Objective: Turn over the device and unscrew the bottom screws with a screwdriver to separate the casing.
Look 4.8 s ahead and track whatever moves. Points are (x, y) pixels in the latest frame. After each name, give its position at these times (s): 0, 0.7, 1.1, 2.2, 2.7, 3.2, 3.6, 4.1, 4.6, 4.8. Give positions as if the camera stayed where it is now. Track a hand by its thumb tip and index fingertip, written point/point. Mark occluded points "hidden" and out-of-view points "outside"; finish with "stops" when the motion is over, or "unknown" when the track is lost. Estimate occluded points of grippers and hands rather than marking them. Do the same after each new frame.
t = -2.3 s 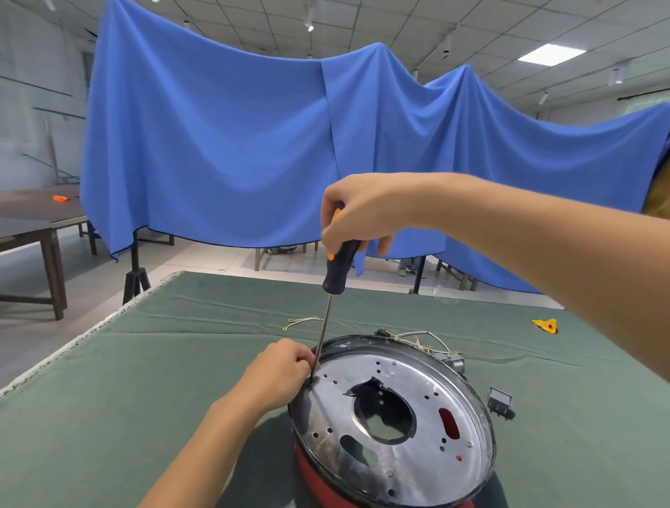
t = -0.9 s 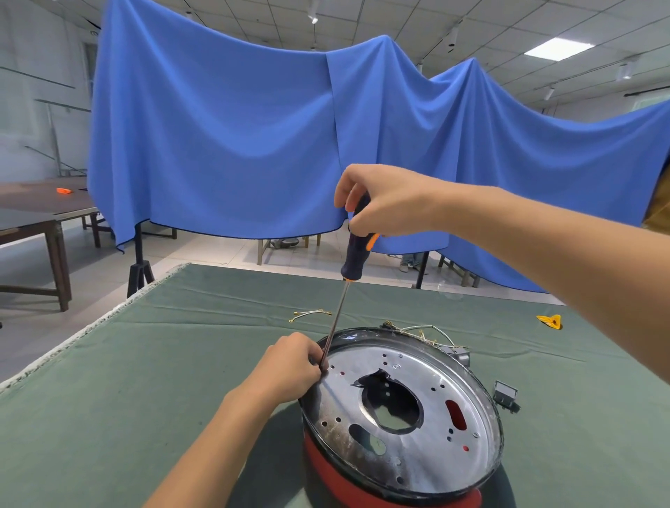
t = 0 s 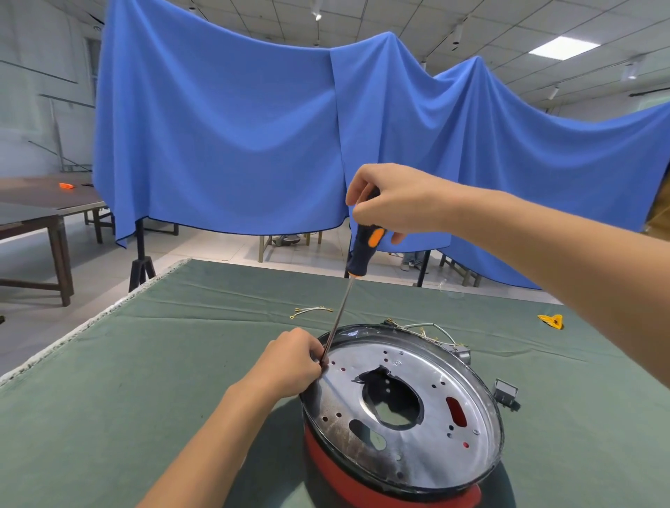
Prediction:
black and orange screwdriver: (355, 272) (360, 276) (354, 272) (369, 257) (344, 332) (349, 350) (351, 350) (351, 351) (356, 341) (363, 331)
small metal screw: hidden hidden hidden (320, 353) (315, 330) (287, 354) (278, 347) (272, 348) (264, 348) (260, 348)
left hand: (317, 360)/(329, 365) (319, 362)/(328, 367) (313, 364)/(325, 370) (307, 356)/(315, 359) (313, 326)/(314, 331) (276, 354)/(285, 350) (269, 348)/(277, 348) (246, 344)/(253, 344) (310, 307)/(321, 294) (354, 328)/(368, 302)
right hand: (360, 209)/(350, 206) (363, 209)/(362, 209) (353, 220)/(358, 213) (384, 211)/(395, 211) (359, 327)/(379, 323) (352, 377)/(359, 362) (353, 375)/(362, 364) (353, 376)/(361, 366) (361, 362)/(365, 355) (373, 357)/(370, 341)

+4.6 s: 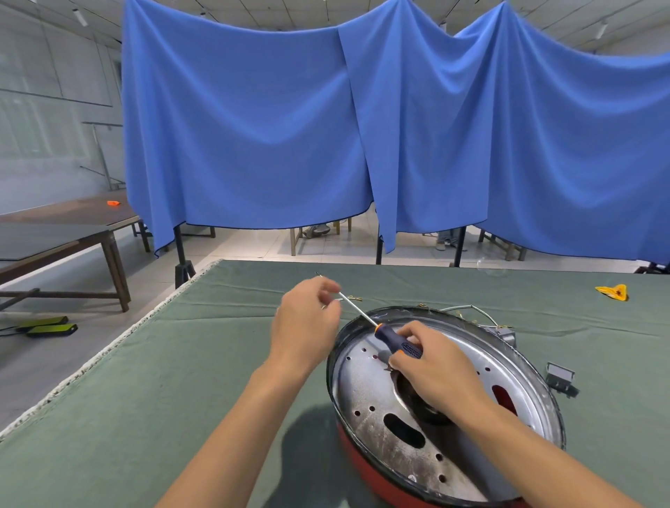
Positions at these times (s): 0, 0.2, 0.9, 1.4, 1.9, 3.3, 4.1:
black and orange screwdriver: (382, 331) (388, 321) (408, 282) (465, 283) (466, 275) (409, 280) (408, 278)
red cooker body with metal base plate: (442, 411) (442, 411) (442, 411) (433, 408) (428, 436) (421, 448) (421, 446)
left hand: (330, 300)/(341, 285) (378, 319)/(391, 290) (382, 283)/(388, 290) (325, 337)/(341, 315) (304, 362)/(308, 365) (328, 357)/(350, 350) (332, 358)/(351, 347)
right hand: (389, 353)/(394, 345) (402, 348)/(396, 331) (383, 277)/(387, 271) (447, 272)/(451, 276) (452, 251)/(451, 275) (395, 260)/(396, 278) (394, 261)/(392, 278)

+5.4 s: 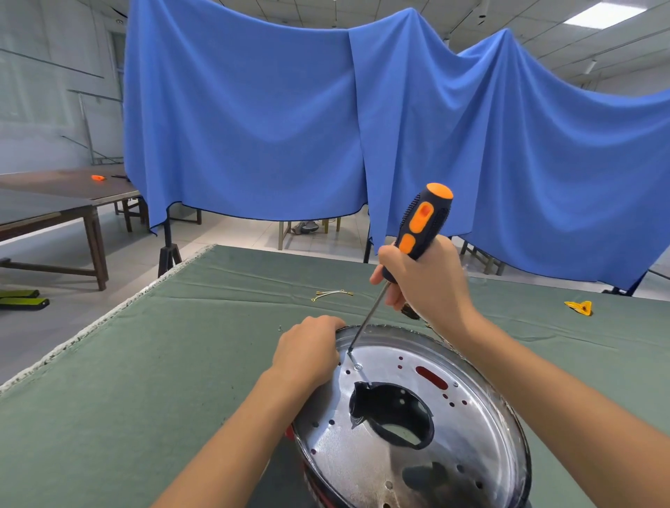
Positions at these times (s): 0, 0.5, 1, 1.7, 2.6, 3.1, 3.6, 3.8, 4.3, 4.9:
black and orange screwdriver: (396, 270) (361, 251) (369, 250) (365, 250) (369, 250) stops
red cooker body with metal base plate: (407, 427) (407, 424) (405, 419) (403, 411) (402, 412) stops
left hand: (328, 343)/(345, 337) (351, 323)/(361, 324) (356, 316)/(353, 328) (352, 335)/(357, 326) (339, 352)/(350, 347) stops
right hand: (386, 257)/(383, 277) (344, 243)/(348, 249) (354, 176)/(389, 189) (357, 182)/(376, 192) (364, 195)/(361, 196) (351, 201)/(366, 205) (364, 177)/(374, 178) (357, 196)/(371, 201) (361, 173)/(380, 187) (348, 181)/(378, 193)

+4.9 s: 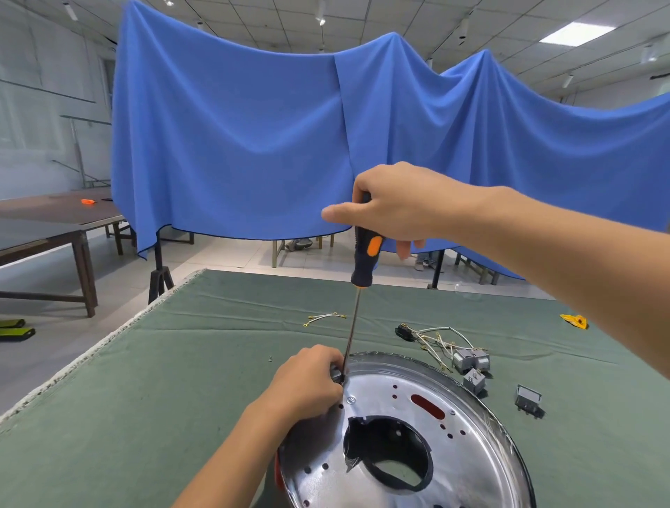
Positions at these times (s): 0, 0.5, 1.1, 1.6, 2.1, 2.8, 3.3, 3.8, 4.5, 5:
black and orange screwdriver: (361, 280) (370, 279) (368, 279) (370, 281) (372, 281) (379, 261) (390, 250) (381, 306) (361, 298) (349, 327)
small metal screw: hidden hidden hidden hidden hidden (350, 367) (286, 314) (276, 359) stops
left hand: (334, 387)/(347, 379) (334, 388)/(351, 380) (334, 384)/(351, 379) (332, 384)/(347, 381) (336, 382)/(346, 380) (357, 367)/(356, 374) (286, 319)/(289, 335) (275, 363)/(271, 383) (265, 358)/(268, 358) (269, 360)/(272, 361)
right hand: (333, 211)/(364, 221) (360, 221)/(359, 210) (357, 226)/(357, 213) (355, 212)/(363, 212) (366, 204)/(368, 202) (376, 174)/(377, 178) (403, 204)/(421, 209) (399, 292)/(401, 277) (368, 319)/(389, 322) (360, 342)/(380, 343)

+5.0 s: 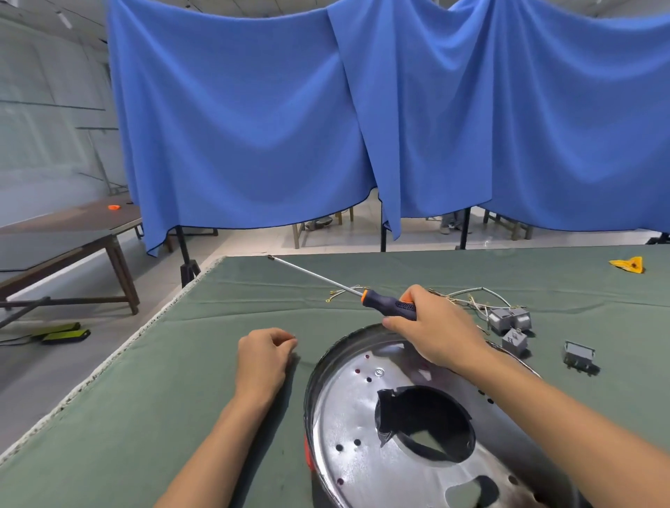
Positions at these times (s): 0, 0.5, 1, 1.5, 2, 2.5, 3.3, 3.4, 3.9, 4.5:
black and orange screwdriver: (370, 299) (367, 304) (364, 309) (366, 307) (361, 282) (437, 247) (470, 284) (467, 284) (478, 283) (487, 282)
red cooker body with metal base plate: (440, 433) (440, 433) (440, 433) (440, 433) (440, 433) (440, 433) (406, 398) (406, 397) (398, 405) (404, 423)
left hand: (292, 340)/(296, 340) (287, 345)/(289, 336) (297, 339)/(295, 344) (285, 294)/(297, 295) (337, 272)/(330, 282) (389, 286)/(387, 267) (294, 369)/(303, 380) (298, 357)/(297, 364) (321, 327)/(335, 308) (352, 330)/(355, 310)
right hand: (382, 312)/(405, 312) (381, 317)/(404, 315) (380, 322)/(401, 317) (379, 323)/(404, 321) (388, 282)/(394, 272) (399, 236)/(419, 262) (439, 272)/(447, 279) (437, 269)/(444, 278) (446, 270)/(455, 280) (459, 262)/(472, 288)

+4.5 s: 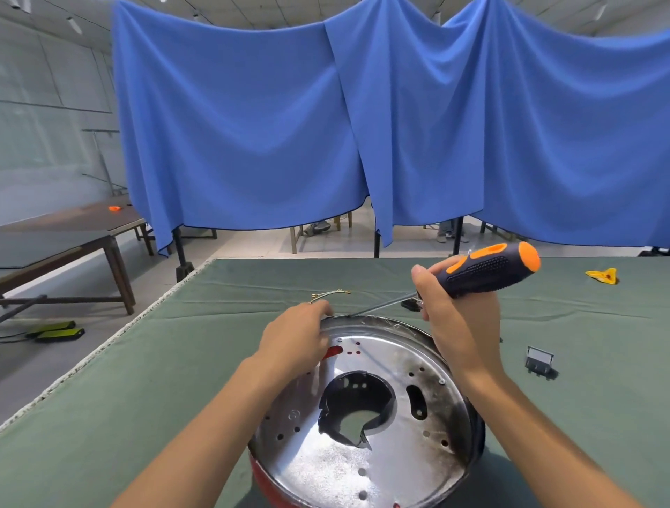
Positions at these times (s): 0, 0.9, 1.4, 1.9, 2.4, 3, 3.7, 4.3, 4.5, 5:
black and orange screwdriver: (438, 286) (386, 259) (386, 258) (335, 235) (339, 237) (340, 237) (342, 239) (340, 240) (331, 241) (327, 243)
red cooker body with metal base plate: (366, 420) (375, 414) (377, 414) (376, 409) (373, 403) (374, 398) (379, 402) stops
left hand: (322, 330)/(327, 312) (330, 336)/(336, 339) (325, 338)/(336, 339) (320, 329)/(325, 318) (341, 293)/(346, 312) (335, 315)/(341, 312) (331, 340)/(336, 332) stops
right hand: (414, 267)/(424, 291) (371, 253)/(394, 272) (371, 252)/(397, 269) (312, 234)/(338, 232) (319, 174)/(351, 188) (322, 180)/(348, 188) (323, 193)/(353, 196) (329, 175)/(352, 186) (318, 201)/(323, 193) (288, 196)/(321, 194)

